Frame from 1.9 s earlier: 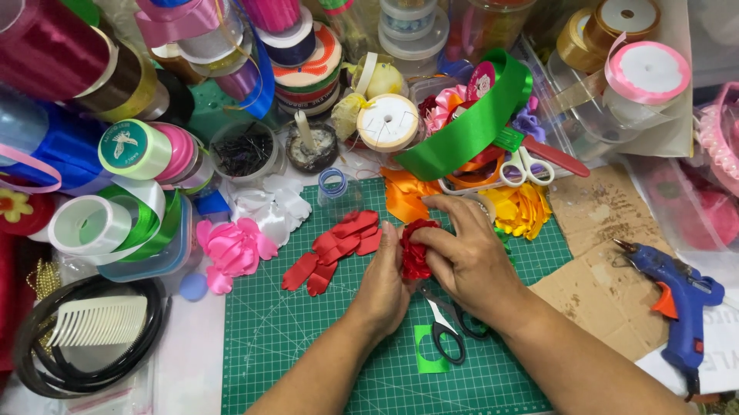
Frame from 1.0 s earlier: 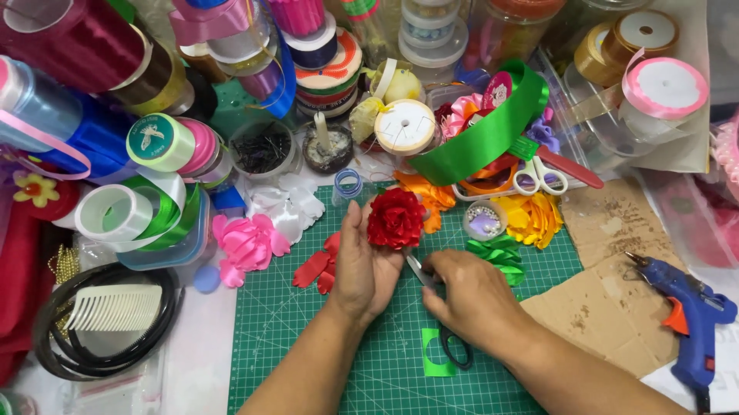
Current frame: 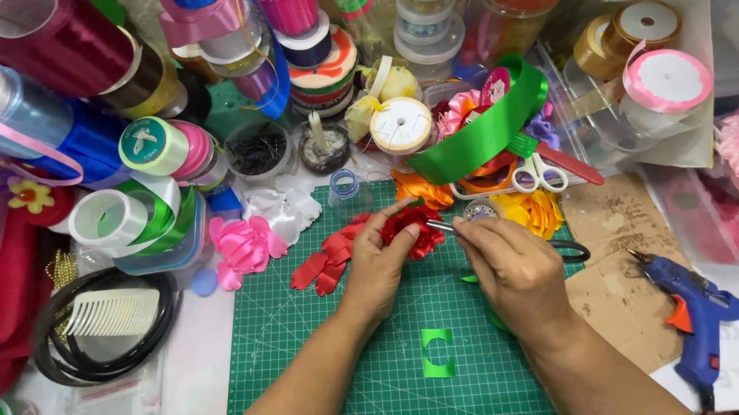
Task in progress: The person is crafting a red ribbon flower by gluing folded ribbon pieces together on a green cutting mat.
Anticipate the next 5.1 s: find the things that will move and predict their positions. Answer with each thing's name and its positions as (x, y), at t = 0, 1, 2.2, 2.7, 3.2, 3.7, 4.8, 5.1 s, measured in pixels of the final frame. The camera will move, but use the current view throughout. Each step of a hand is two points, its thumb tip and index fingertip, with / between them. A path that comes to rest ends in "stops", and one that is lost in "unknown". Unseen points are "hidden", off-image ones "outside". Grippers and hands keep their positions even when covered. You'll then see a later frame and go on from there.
red ribbon flower: (415, 231) (430, 238) (422, 228) (430, 231) (440, 238) (444, 248) (439, 242) (449, 244)
black-handled scissors: (508, 241) (538, 250) (475, 278) stops
left hand: (418, 226)/(409, 196) (438, 240)/(426, 208) (424, 238)/(411, 192) (431, 240)/(422, 201) (418, 226)/(429, 204) (448, 246)/(442, 216) (438, 237)/(433, 209) (451, 249)/(439, 217)
right hand: (458, 234)/(453, 227) (454, 231)/(451, 230) (458, 237)/(453, 227) (451, 234)/(451, 230) (460, 234)/(459, 234) (455, 234)/(453, 234) (456, 234)/(456, 220) (464, 235)/(462, 215)

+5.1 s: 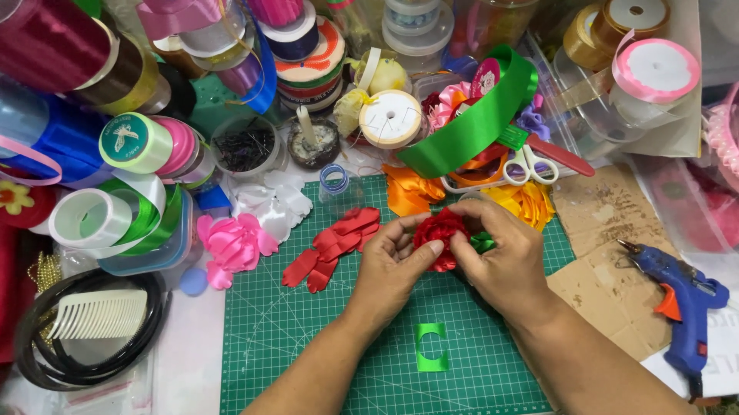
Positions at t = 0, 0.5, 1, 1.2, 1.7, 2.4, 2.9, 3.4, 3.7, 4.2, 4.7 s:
red ribbon flower: (440, 239) (418, 228) (420, 231) (426, 234) (426, 234) (428, 233) (427, 232) (427, 233) (428, 233) stops
left hand: (442, 244)/(430, 212) (421, 231)/(407, 204) (432, 233)/(417, 205) (436, 237)/(423, 209) (437, 235)/(427, 208) (440, 244)/(423, 208) (441, 243)/(426, 210) (442, 242)/(427, 209) (444, 242)/(427, 207) (439, 240)/(428, 211) (444, 245)/(427, 210)
right hand: (455, 230)/(452, 209) (464, 212)/(459, 205) (444, 224)/(446, 213) (442, 224)/(446, 214) (445, 225)/(441, 226) (459, 221)/(446, 217) (452, 225)/(453, 214) (447, 226)/(441, 228) (448, 224)/(443, 226) (449, 224)/(444, 225) (455, 218)/(454, 213)

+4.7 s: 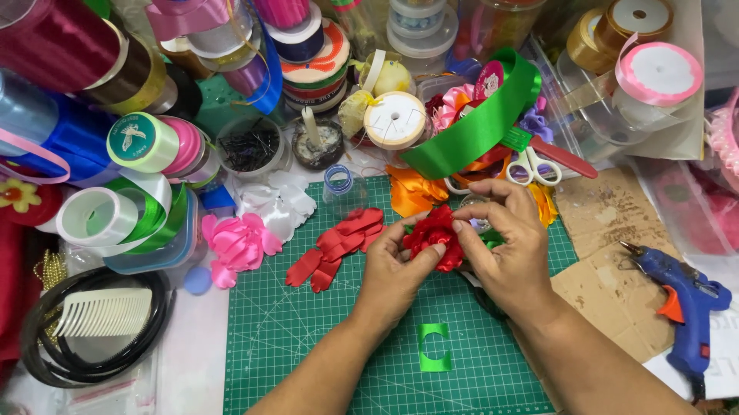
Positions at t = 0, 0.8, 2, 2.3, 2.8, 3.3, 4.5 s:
red ribbon flower: (434, 239) (423, 227) stops
blue hot glue gun: (688, 292) (688, 292) (537, 295) (517, 285) (495, 280) (491, 277) (485, 270)
left hand: (447, 246)/(430, 211) (426, 231)/(425, 214) stops
right hand: (459, 219)/(458, 214) (664, 334)/(708, 332) (524, 321)/(537, 287) (507, 311)/(525, 278) (488, 307)/(506, 275) (488, 304)/(506, 275) (483, 300)/(502, 271)

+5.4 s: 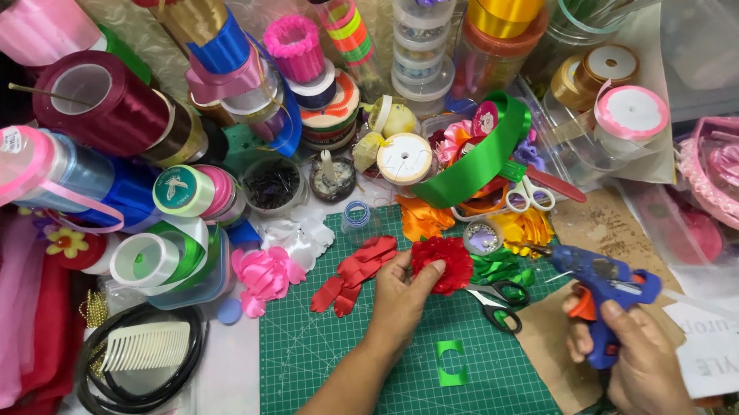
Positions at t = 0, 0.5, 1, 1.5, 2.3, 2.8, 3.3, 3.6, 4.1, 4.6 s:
blue hot glue gun: (603, 284) (667, 278) (644, 272) stops
right hand: (606, 302)/(574, 297) (668, 290)/(657, 306) (584, 277)/(583, 268) (457, 251)/(454, 243) (454, 244)/(455, 237) (458, 246)/(453, 244) (458, 251)/(453, 247) (454, 257)/(457, 245) (454, 258)/(455, 247) (458, 256)/(451, 249)

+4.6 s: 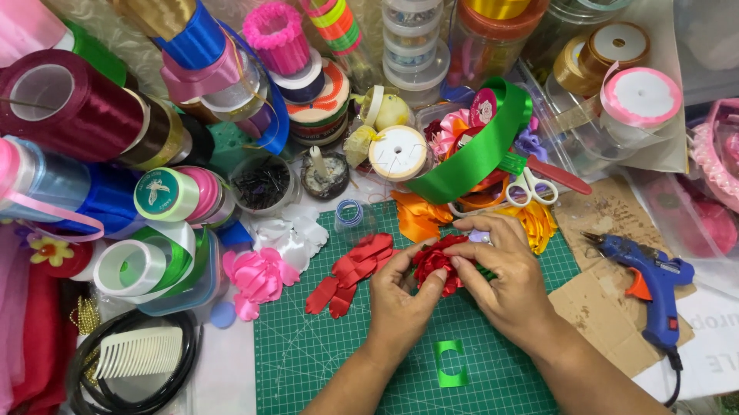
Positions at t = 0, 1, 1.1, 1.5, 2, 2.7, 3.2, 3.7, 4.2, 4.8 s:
right hand: (452, 257)/(445, 250) (464, 262)/(445, 255) (466, 265)/(447, 256) (471, 266)/(450, 258) (477, 267)/(451, 260) (475, 267)/(449, 259) (498, 258)/(481, 247) (469, 265)/(463, 251) (466, 259)/(466, 254) (463, 261)/(459, 257)

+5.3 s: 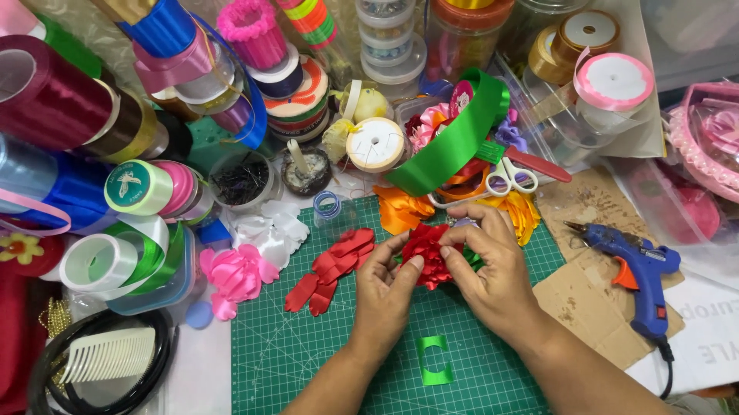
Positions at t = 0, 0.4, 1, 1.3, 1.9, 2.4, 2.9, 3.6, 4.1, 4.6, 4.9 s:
red ribbon flower: (427, 255) (425, 262) (425, 261) (428, 264) (431, 266) (436, 270) (432, 266) (432, 265) (435, 267) stops
blue hot glue gun: (639, 257) (639, 257) (639, 257) (639, 257) (639, 257) (632, 256) (683, 260) (528, 309) (503, 302) stops
left hand: (419, 260)/(413, 231) (408, 248)/(429, 243) (430, 265)/(432, 244) (431, 266)/(428, 238) (432, 268)/(432, 245) (436, 271)/(436, 243) (433, 269)/(433, 243) (436, 268)/(434, 248) (440, 271)/(436, 248) stops
right hand: (444, 247)/(440, 243) (437, 253)/(434, 253) (440, 253)/(438, 253) (473, 254)/(464, 246) (645, 332)/(678, 335) (628, 285)/(665, 277) (655, 306)/(667, 283) (534, 338)/(551, 313) (512, 330)/(520, 304) stops

